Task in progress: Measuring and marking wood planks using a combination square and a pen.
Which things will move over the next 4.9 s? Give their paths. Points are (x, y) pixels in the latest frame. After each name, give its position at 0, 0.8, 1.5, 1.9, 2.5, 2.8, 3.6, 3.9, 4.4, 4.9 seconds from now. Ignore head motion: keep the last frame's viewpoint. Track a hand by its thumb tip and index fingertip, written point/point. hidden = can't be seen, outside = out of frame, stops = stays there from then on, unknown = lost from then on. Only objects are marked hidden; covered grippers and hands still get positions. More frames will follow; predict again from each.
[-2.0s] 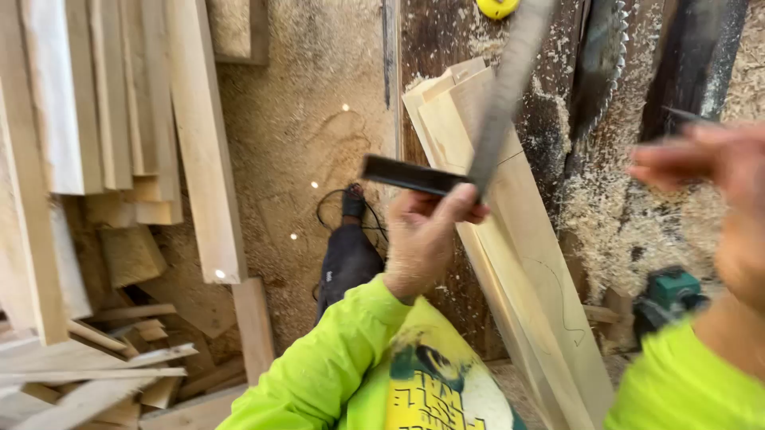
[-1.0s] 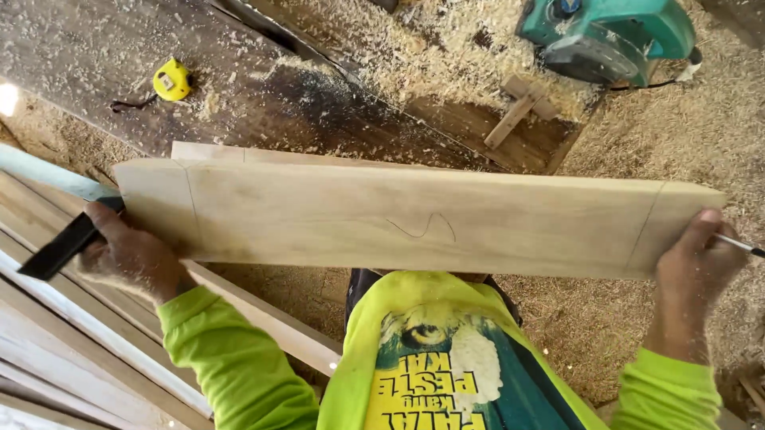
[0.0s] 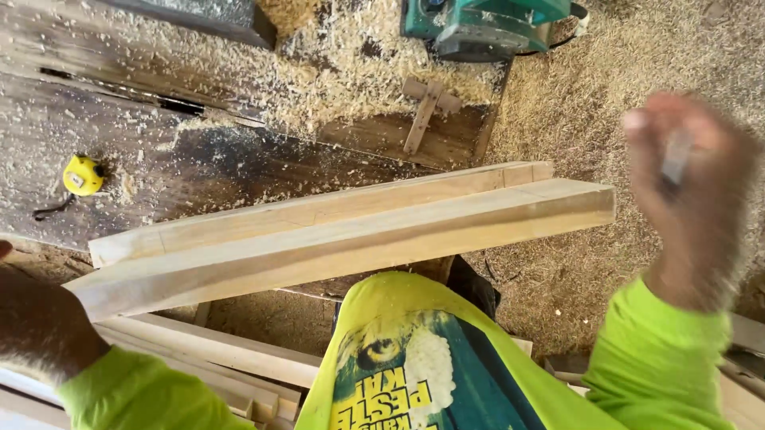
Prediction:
metal try square with black handle: (244, 185) (625, 148) (549, 240) (543, 233) (544, 233) (543, 233) (544, 211) (536, 208) stops
white pen with black ends: (675, 161) (739, 225) (635, 295) (625, 286) (621, 291) (617, 291) (616, 244) (605, 247) (602, 240) (606, 236)
left hand: (6, 263)/(19, 246) (571, 264)/(565, 179) (513, 234)/(536, 205) (512, 229)/(537, 199) (509, 230)/(536, 196) (508, 230)/(534, 195) (506, 231)/(532, 197) (503, 229)/(528, 193) stops
right hand: (604, 122)/(620, 137) (668, 218)/(678, 213) (584, 282)/(592, 272) (576, 268)/(576, 254) (576, 268)/(575, 254) (574, 267)/(572, 253) (605, 224)/(574, 211) (563, 230)/(563, 212) (560, 231)/(555, 212) (560, 227)/(554, 209)

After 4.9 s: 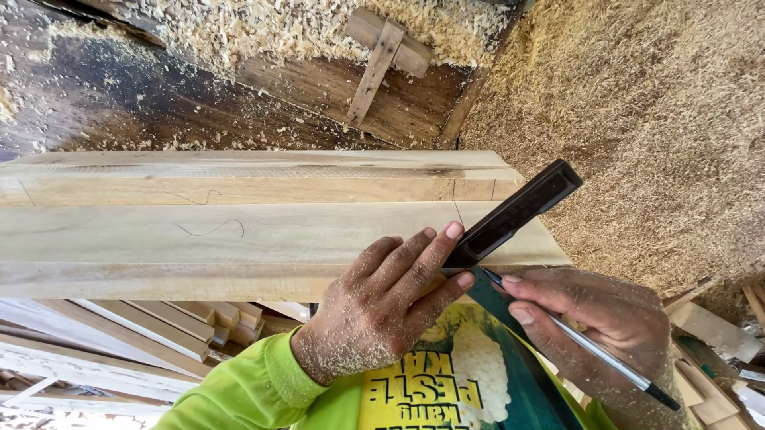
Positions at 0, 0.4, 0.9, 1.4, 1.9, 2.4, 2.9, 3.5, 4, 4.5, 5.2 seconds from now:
metal try square with black handle: (484, 289) (482, 290) (481, 291) (485, 284) (475, 285) outside outside outside outside (28, 356) (33, 356)
white pen with black ends: (581, 339) (575, 342) (574, 338) (588, 341) (585, 370) outside outside (109, 399) outside outside (14, 286)
wide pale plank with squiggle mark: (282, 250) (282, 250) (282, 250) (282, 250) (282, 250) (282, 250) (282, 250) (282, 250) (282, 250) (282, 250) (247, 314)
left hand: (435, 307)/(467, 268) (431, 305)/(465, 268) (431, 307)/(465, 269) (432, 296)/(466, 261) (413, 300)/(446, 266) outside outside outside outside (17, 406)/(45, 367) (21, 346)/(57, 305)
right hand: (520, 305)/(515, 281) (519, 309)/(511, 284) (513, 307)/(508, 283) (515, 301)/(513, 282) (550, 345)/(535, 322) outside outside/(141, 428) (104, 424)/(124, 403) outside/(12, 372) (5, 312)/(28, 298) (24, 317)/(48, 281)

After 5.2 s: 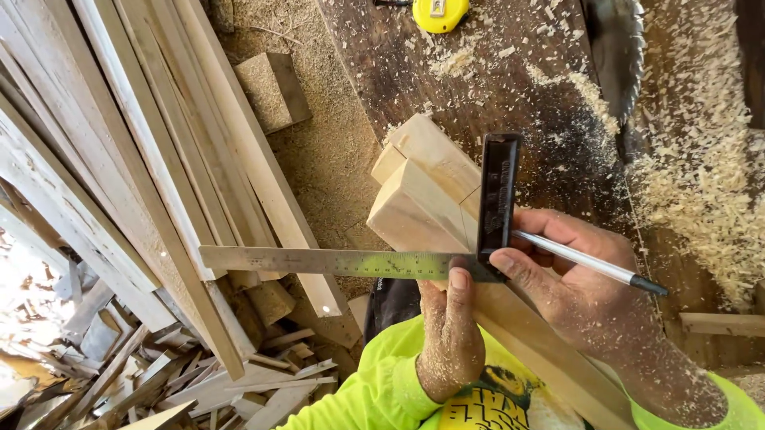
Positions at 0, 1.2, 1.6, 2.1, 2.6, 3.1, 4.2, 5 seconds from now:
metal try square with black handle: (400, 265) (394, 256) (372, 242) (377, 241) (705, 167) outside (741, 228) (741, 228)
white pen with black ends: (588, 262) (580, 283) (533, 237) (598, 224) outside outside outside outside
wide pale plank with squiggle mark: (514, 317) (527, 317) (529, 319) (509, 317) (590, 334) (696, 334) (682, 352) (627, 376)
wooden cross-shaped marking gauge: (729, 324) (729, 324) (729, 324) (729, 324) (729, 324) (729, 324) (729, 324) outside
left hand: (456, 273)/(451, 233) (469, 271)/(446, 231) (469, 273)/(405, 215) (433, 260)/(374, 211) (439, 263)/(367, 178) (515, 114)/(488, 87) (463, 205)/(403, 193) (438, 205)/(373, 165)
right hand: (497, 258)/(502, 225) (497, 286)/(478, 257) (417, 265)/(411, 245) (458, 254)/(465, 236) outside outside outside outside

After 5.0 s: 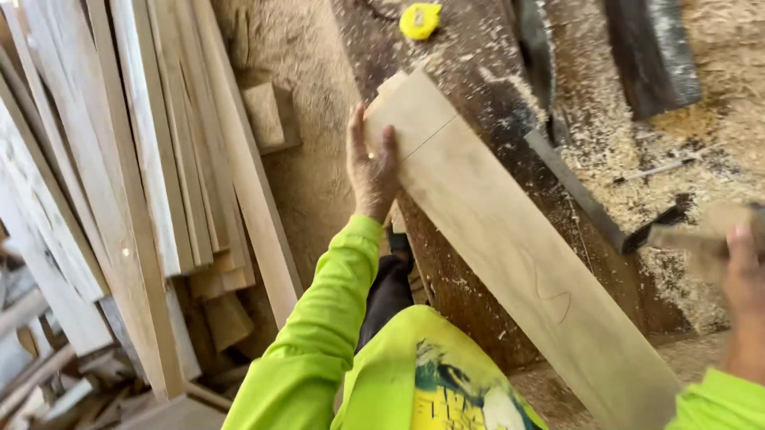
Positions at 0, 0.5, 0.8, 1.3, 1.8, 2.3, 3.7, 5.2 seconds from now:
wide pale plank with squiggle mark: (520, 251) (433, 186) (424, 170) (425, 164) (424, 167) (429, 168) (439, 315) (497, 367)
wooden cross-shaped marking gauge: (711, 239) (370, 64) (366, 71) (364, 68) (351, 52) (373, 68) (557, 376) (555, 380)
left hand: (389, 124)/(347, 102) (387, 138)/(324, 139) (381, 131)/(320, 131) (392, 132)/(325, 127) (391, 135)/(323, 129) (391, 127)/(324, 123) (474, 346)/(403, 321) (484, 350)/(416, 326)
right hand: (698, 234)/(721, 234) (372, 58)/(372, 18) (359, 83)/(359, 59) (342, 75)/(359, 50) (348, 74)/(359, 52) (351, 75)/(363, 53) (557, 421)/(553, 381) (556, 418)/(554, 377)

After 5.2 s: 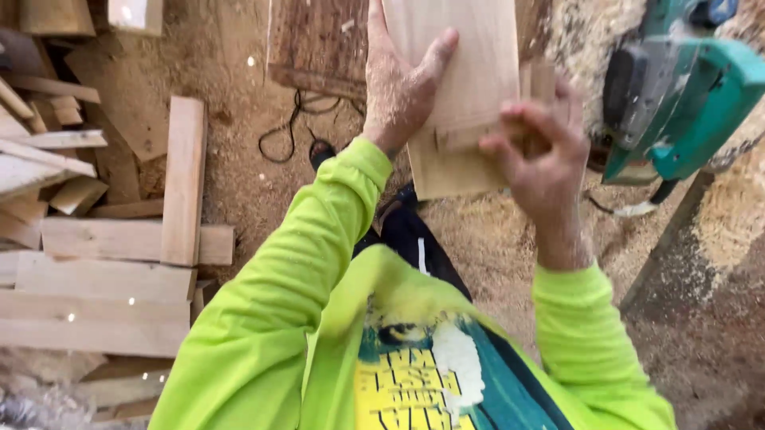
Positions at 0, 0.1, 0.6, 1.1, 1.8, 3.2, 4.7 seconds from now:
wide pale plank with squiggle mark: (454, 60) (461, 21) (472, 41) (463, 3) outside (192, 157) outside
wooden cross-shaped marking gauge: (502, 122) (501, 143) (501, 117) (498, 132) (499, 111) hidden hidden
left hand: (450, 34)/outside (452, 29)/outside (452, 26)/outside (445, 22)/outside (448, 18)/outside (234, 257)/(253, 273) (203, 261)/(221, 266)
right hand: (487, 145)/(504, 116) (490, 154)/(507, 123) (489, 139)/(506, 110) (491, 144)/(505, 110) (490, 139)/(508, 105) (410, 105)/(421, 117) unknown

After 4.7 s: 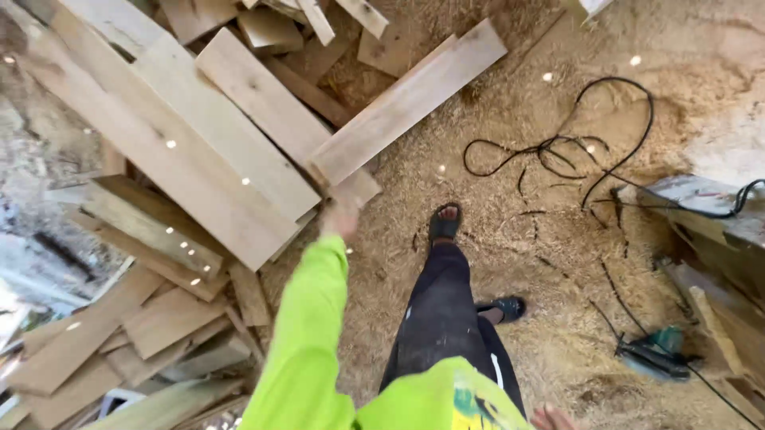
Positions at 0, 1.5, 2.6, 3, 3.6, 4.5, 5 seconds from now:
pale plank with gray streak: hidden outside outside outside outside (734, 310) hidden
pale plank with dark knot: hidden hidden outside (754, 408) outside outside (733, 317)
left hand: (379, 212)/(374, 217) outside outside outside outside outside outside

